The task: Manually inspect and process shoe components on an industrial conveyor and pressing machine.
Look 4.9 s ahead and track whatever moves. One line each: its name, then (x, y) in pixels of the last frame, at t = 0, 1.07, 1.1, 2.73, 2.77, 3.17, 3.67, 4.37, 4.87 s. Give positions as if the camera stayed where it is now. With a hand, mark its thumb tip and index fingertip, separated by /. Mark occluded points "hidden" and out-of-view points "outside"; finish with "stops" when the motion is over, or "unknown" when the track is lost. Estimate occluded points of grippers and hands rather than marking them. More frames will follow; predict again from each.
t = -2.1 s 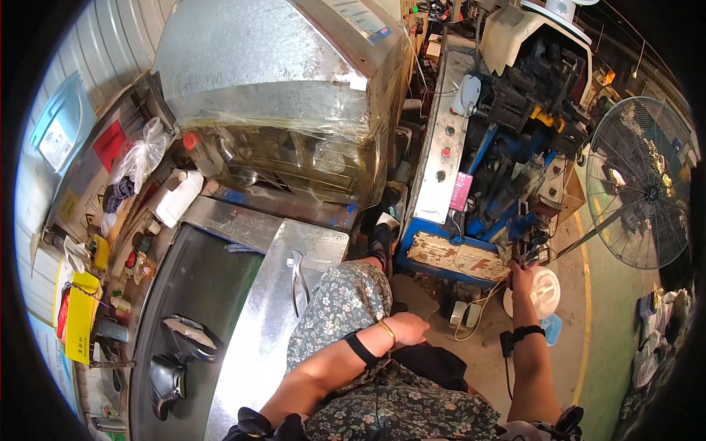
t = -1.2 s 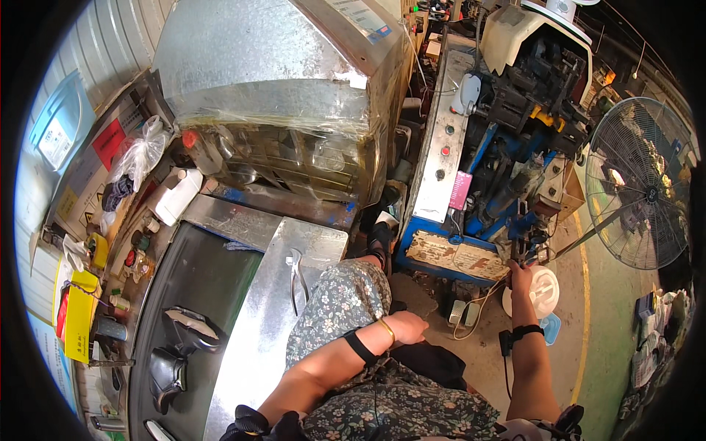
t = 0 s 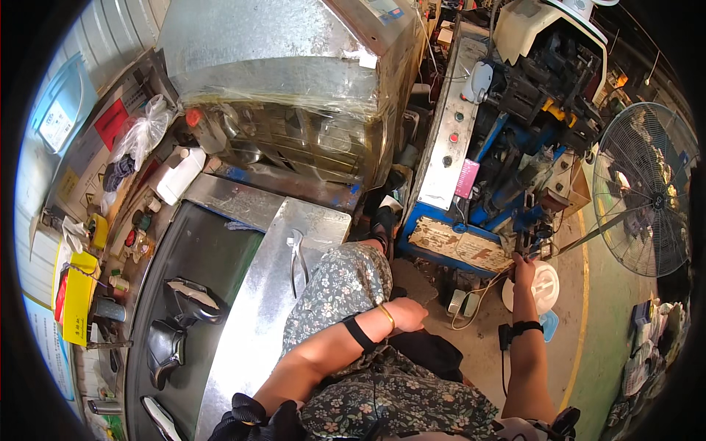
black leather shoe on a last with white insole: (194, 300) (194, 300) (194, 300) (361, 320) (361, 320) (373, 324) (373, 317) (367, 311) (338, 312)
left hand: (421, 328)/(425, 316) (428, 315)/(434, 292) (416, 317)/(422, 294) (338, 263)/(354, 258) (342, 259)/(360, 262) (375, 311)/(359, 270) (365, 293)/(351, 265) (365, 301)/(330, 260) (337, 328)/(332, 310)
right hand: (516, 253)/(516, 260) (520, 245)/(525, 248) (520, 246)/(525, 250) (360, 328)/(365, 303) (359, 330)/(365, 305) (388, 318)/(386, 301) (385, 303)/(376, 304) (383, 308)/(383, 283) (364, 325)/(378, 288)

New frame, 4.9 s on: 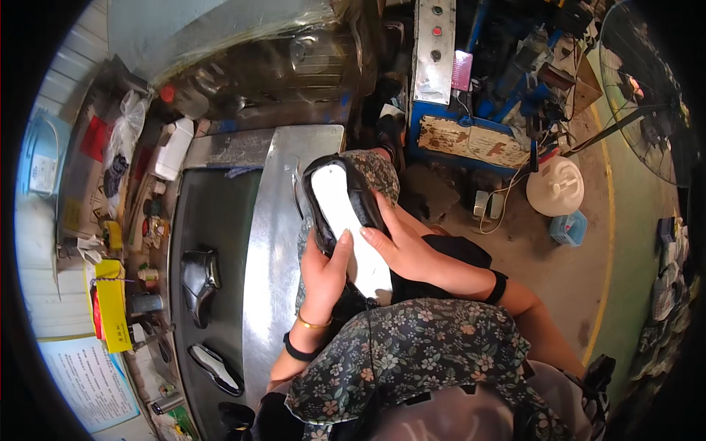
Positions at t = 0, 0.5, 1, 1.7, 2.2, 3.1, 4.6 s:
black leather shoe on a last with white insole: (347, 226) (343, 221) (343, 225) (314, 228) (340, 247) (365, 245) hidden
black leather shoe on a last: (200, 282) (200, 282) (200, 282) (200, 282) (200, 282) (200, 282) (198, 242)
left hand: (342, 240)/(335, 223) (327, 249)/(321, 220) (329, 264)/(325, 240) (317, 256)/(295, 235) (299, 207)/(324, 195) (353, 225)/(338, 188) (208, 274)/(188, 275)
right hand: (368, 231)/(377, 188) (369, 227)/(371, 192) (373, 235)/(377, 196) (344, 259)/(359, 211) (357, 224)/(347, 193) (353, 208)/(334, 194) (341, 122)/(337, 115)

